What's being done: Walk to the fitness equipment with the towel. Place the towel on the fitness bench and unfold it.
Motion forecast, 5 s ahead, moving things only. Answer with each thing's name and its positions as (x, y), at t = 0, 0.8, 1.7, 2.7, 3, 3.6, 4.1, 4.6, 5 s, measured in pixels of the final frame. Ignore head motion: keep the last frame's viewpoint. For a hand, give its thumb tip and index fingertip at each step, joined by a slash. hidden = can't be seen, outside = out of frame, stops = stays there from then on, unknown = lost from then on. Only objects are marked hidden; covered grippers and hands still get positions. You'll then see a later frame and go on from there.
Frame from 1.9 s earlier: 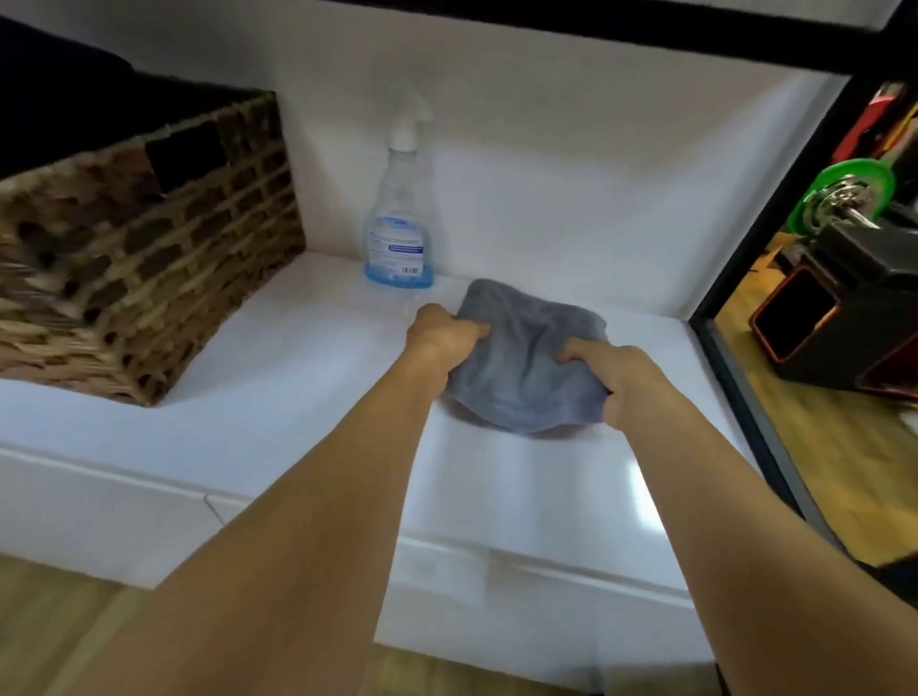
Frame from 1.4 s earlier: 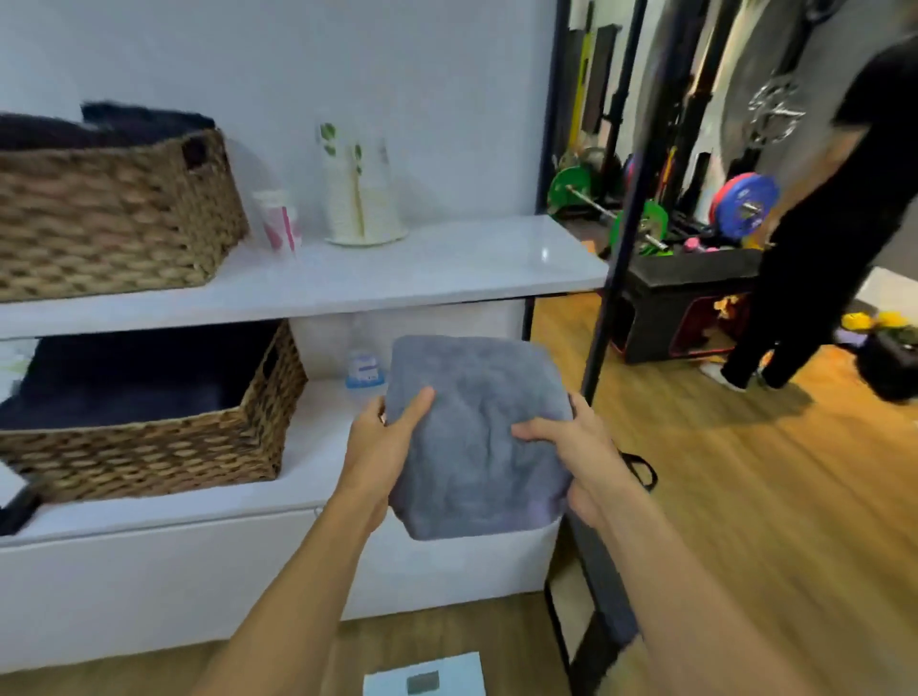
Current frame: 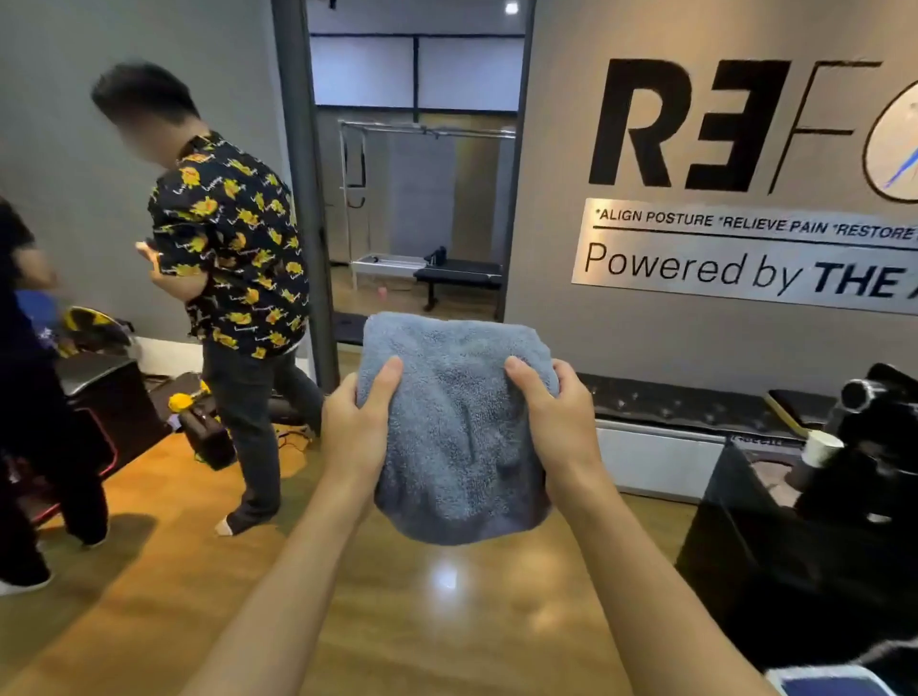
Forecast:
gray towel: (458, 426) (392, 247) (423, 224) (449, 215) (448, 215) (443, 234) (440, 258) (432, 270) (433, 271)
left hand: (394, 360)/(401, 376) (374, 225)/(375, 234) (414, 212)/(415, 219) (442, 208)/(442, 213) (441, 209)/(441, 213) (436, 232)/(436, 235) (436, 265)/(436, 267) (427, 268)/(423, 268) (421, 268)/(421, 268)
right hand: (510, 359)/(513, 368) (409, 226)/(411, 231) (432, 214)/(434, 218) (454, 207)/(456, 209) (453, 207)/(454, 209) (445, 230)/(446, 232) (440, 256)/(440, 253) (430, 266)/(431, 266) (426, 270)/(429, 269)

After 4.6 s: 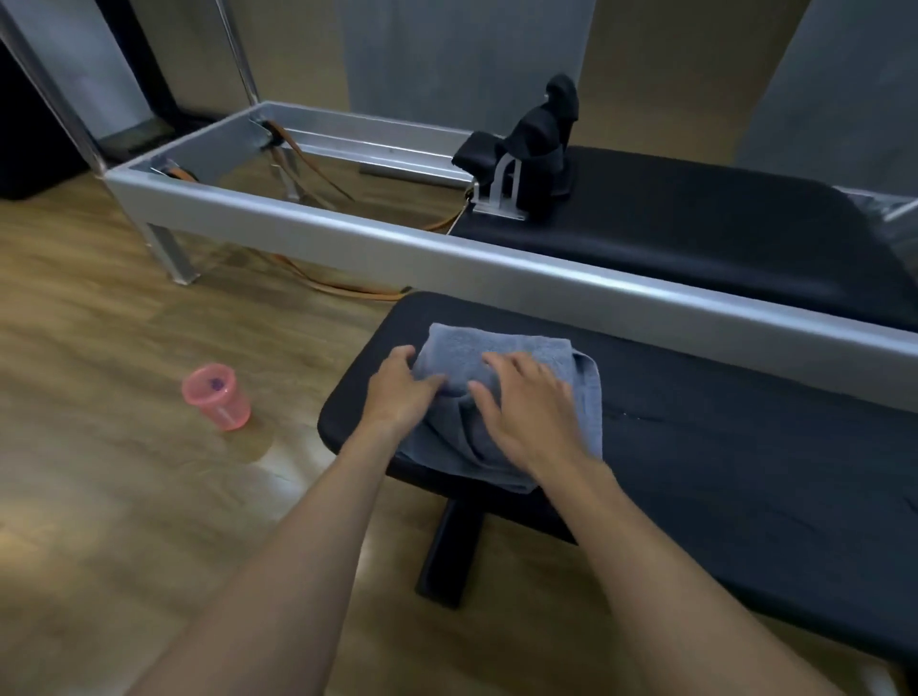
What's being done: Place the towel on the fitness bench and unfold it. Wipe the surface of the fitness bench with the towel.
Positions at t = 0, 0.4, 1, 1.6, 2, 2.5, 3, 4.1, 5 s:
gray towel: (495, 402) (495, 411) (450, 402) (435, 350) (427, 455) (499, 370) (505, 390) (573, 362) (642, 404)
left hand: (444, 372)/(414, 346) (394, 343)/(396, 337) (377, 331)/(385, 353) (346, 301)/(384, 324) (395, 303)/(402, 327) (410, 273)/(420, 297) (430, 295)/(432, 302) (490, 311)/(492, 309) (549, 330)/(552, 339)
right hand: (475, 378)/(485, 355) (434, 403)/(465, 359) (388, 382)/(418, 340) (378, 351)/(398, 317) (356, 443)/(395, 402) (480, 327)/(490, 305) (500, 352)/(497, 352) (582, 329)/(577, 339) (643, 355)/(636, 356)

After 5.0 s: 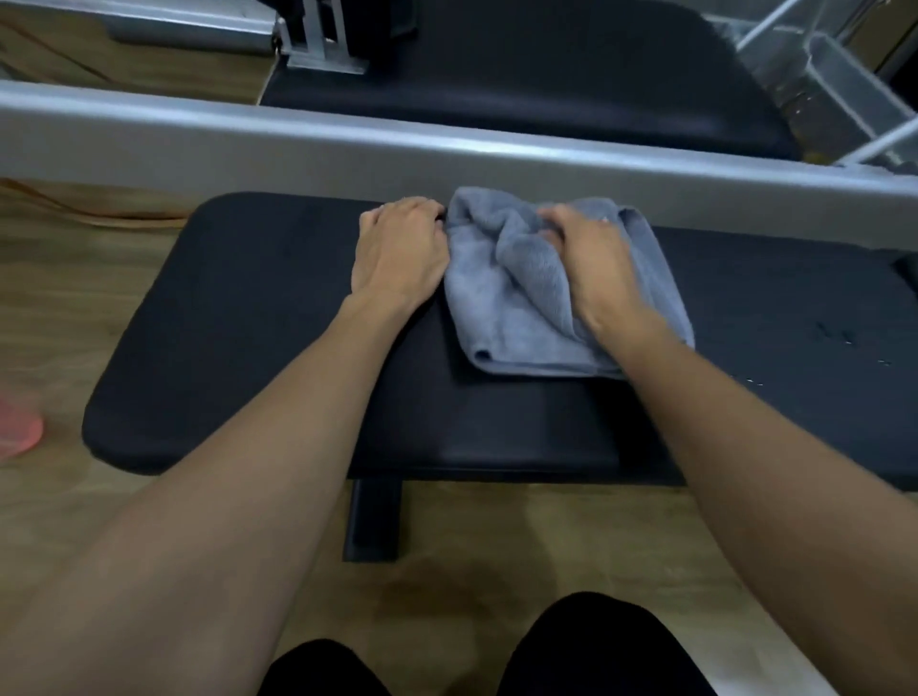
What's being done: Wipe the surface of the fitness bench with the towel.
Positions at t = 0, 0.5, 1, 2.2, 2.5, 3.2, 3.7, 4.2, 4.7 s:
gray towel: (559, 287) (587, 334) (613, 379) (680, 346) (651, 258) (786, 448) (777, 358) (744, 271) (847, 437)
left hand: (428, 212)/(434, 225) (434, 217)/(435, 213) (473, 217)/(467, 213) (556, 217)/(553, 218) (554, 209)/(546, 216) (578, 250)/(549, 243) (626, 228)/(606, 226) (624, 233)/(600, 237) (689, 256)/(660, 240)
right hand: (553, 222)/(544, 227) (591, 283)/(577, 280) (619, 310)/(604, 287) (682, 284)/(660, 271) (655, 197)/(645, 202) (788, 387)/(754, 361) (787, 287)/(757, 295) (764, 226)/(751, 225) (868, 385)/(840, 354)

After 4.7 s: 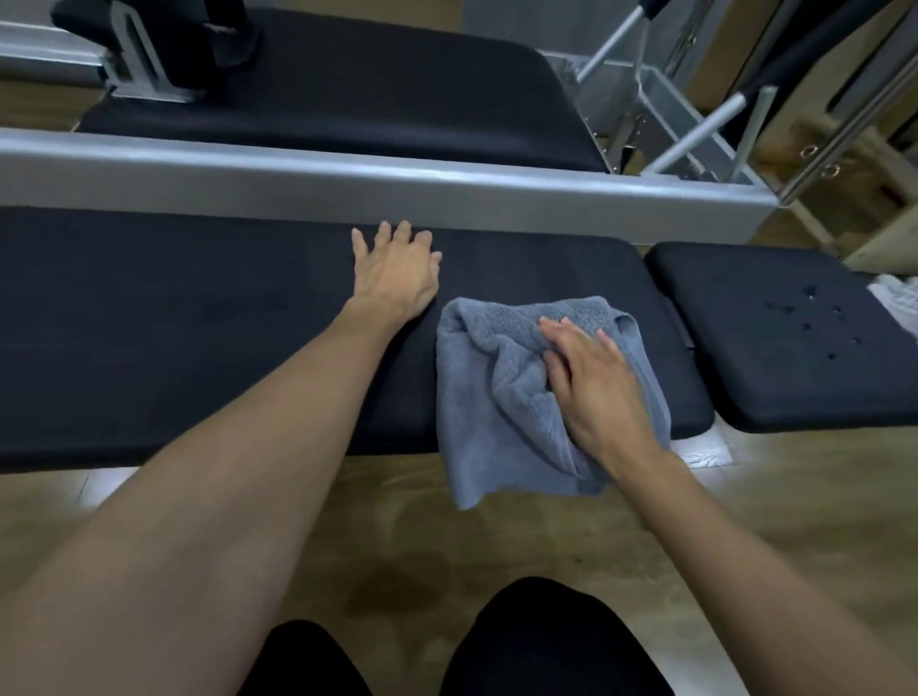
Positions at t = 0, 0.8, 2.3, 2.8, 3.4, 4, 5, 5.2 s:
gray towel: (545, 396) (543, 294) (643, 387) (632, 385) (799, 301) (819, 321) (762, 282) (812, 354)
left hand: (430, 252)/(419, 241) (437, 239)/(428, 245) (531, 268)/(526, 270) (585, 287)/(571, 279) (899, 168)/(845, 202) (741, 280)/(741, 256) (678, 212)/(665, 240) (699, 219)/(680, 244)
right hand: (550, 349)/(539, 326) (556, 252)/(546, 253) (668, 336)/(646, 315) (632, 307)/(621, 287) (899, 256)/(891, 251) (764, 315)/(747, 283) (721, 263)/(709, 245) (772, 344)/(746, 318)

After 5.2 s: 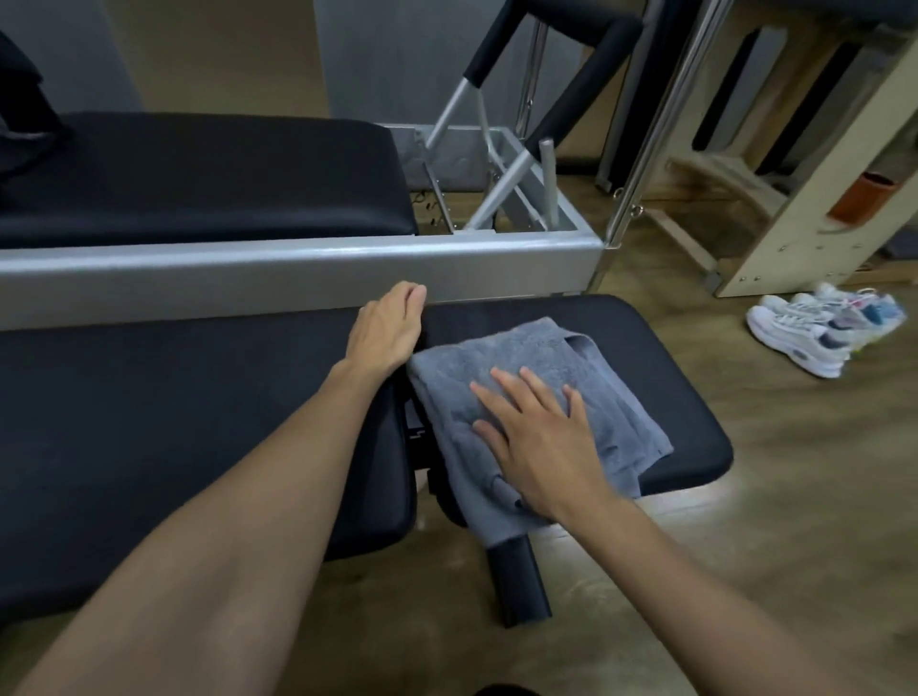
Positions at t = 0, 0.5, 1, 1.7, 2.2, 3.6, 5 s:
gray towel: (535, 423) (534, 331) (578, 409) (573, 314) (648, 402) (532, 351) (319, 410)
left hand: (420, 284)/(423, 309) (414, 270)/(424, 304) (437, 284)/(428, 315) (431, 282)/(429, 315) (437, 285)/(428, 317) (457, 289)/(432, 282) (231, 331)/(207, 320)
right hand: (478, 419)/(477, 387) (493, 320)/(485, 291) (534, 393)/(528, 366) (543, 282)/(537, 284) (647, 383)/(638, 362) (472, 333)/(480, 300) (240, 380)/(280, 331)

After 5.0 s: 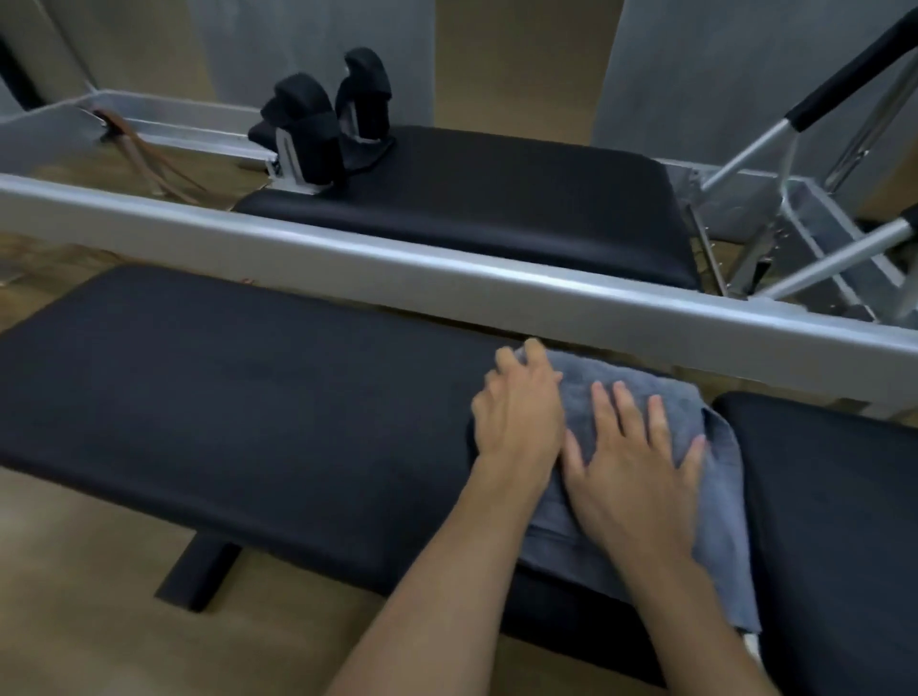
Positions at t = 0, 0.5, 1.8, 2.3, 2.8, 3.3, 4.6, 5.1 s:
gray towel: (631, 485) (623, 485) (581, 531) (606, 428) (598, 492) (490, 421) (407, 341) (360, 429)
left hand: (554, 367)/(527, 346) (571, 367)/(566, 345) (449, 321)/(450, 323) (446, 318)/(439, 326) (438, 326)/(438, 332) (356, 304)/(359, 319) (297, 284)/(292, 309) (270, 316)/(279, 329)
right hand: (567, 427)/(599, 380) (572, 441)/(603, 397) (532, 495)/(568, 435) (573, 387)/(604, 357) (553, 467)/(592, 420) (428, 384)/(473, 348) (350, 297)/(395, 289) (274, 409)/(336, 367)

